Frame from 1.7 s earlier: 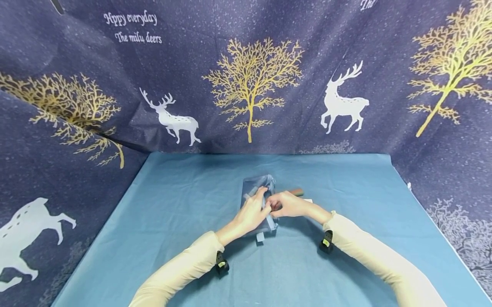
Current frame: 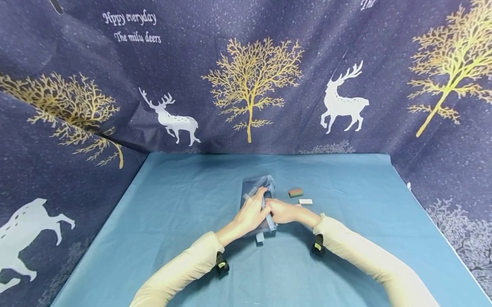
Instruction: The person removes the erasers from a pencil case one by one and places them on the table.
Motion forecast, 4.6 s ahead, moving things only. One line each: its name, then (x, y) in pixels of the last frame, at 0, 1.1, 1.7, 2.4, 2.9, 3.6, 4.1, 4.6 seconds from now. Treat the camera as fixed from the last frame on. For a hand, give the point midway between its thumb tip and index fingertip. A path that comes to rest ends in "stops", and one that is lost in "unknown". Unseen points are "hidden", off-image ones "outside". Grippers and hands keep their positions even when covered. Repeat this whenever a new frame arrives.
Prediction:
right hand: (266, 220) (253, 220) (253, 218) (266, 212) (267, 214) (264, 210) (264, 209) (267, 208)

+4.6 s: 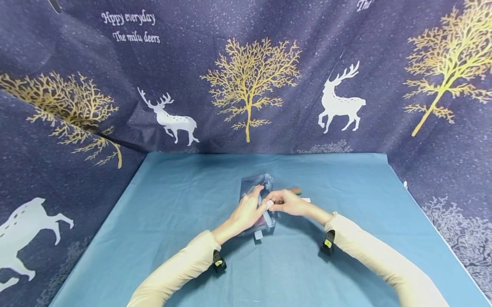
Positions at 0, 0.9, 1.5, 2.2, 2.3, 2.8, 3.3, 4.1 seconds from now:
white eraser: (270, 204) (272, 204) (273, 203) (276, 201) (277, 200) (279, 198) (281, 196) (284, 192)
right hand: (265, 207) (270, 207) (272, 204) (276, 202) (276, 201) (279, 199) (281, 197) (284, 193)

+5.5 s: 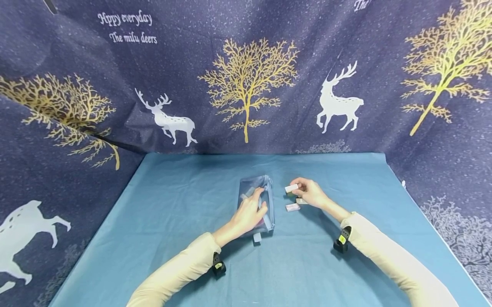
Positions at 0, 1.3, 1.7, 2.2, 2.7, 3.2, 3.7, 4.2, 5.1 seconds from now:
white eraser: (291, 188) (299, 189) (301, 187) (308, 185) (310, 186) (310, 186) hidden hidden (309, 187)
right hand: (291, 189) (298, 191) (300, 188) (308, 186) (310, 188) (310, 185) (305, 183) (297, 185) (275, 195)

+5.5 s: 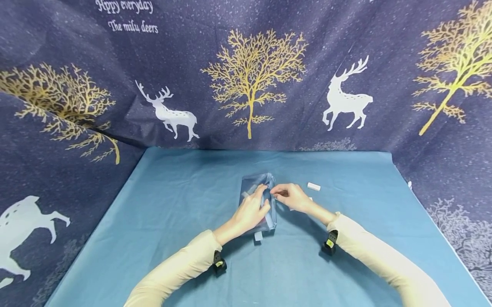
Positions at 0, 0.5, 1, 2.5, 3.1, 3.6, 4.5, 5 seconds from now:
right hand: (272, 195) (270, 195) (267, 196) (262, 199) (258, 199) (266, 204) (259, 199) (265, 201)

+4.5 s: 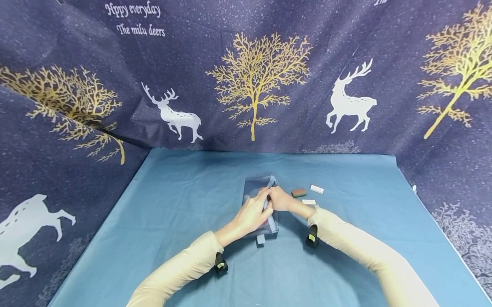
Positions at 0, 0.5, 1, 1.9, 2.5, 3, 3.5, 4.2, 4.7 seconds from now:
right hand: (262, 200) (268, 203) (268, 202) (268, 201) (271, 204) (275, 206) (276, 205) (278, 205) (280, 206)

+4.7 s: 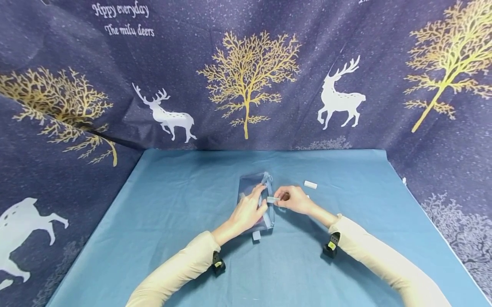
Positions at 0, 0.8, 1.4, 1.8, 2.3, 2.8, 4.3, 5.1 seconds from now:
pale blue-green eraser: (273, 200) (277, 202) (280, 202) (281, 204) (284, 203) (286, 203) (292, 209) (296, 215)
right hand: (274, 202) (279, 204) (282, 204) (283, 206) (285, 204) (286, 205) (295, 211) (298, 216)

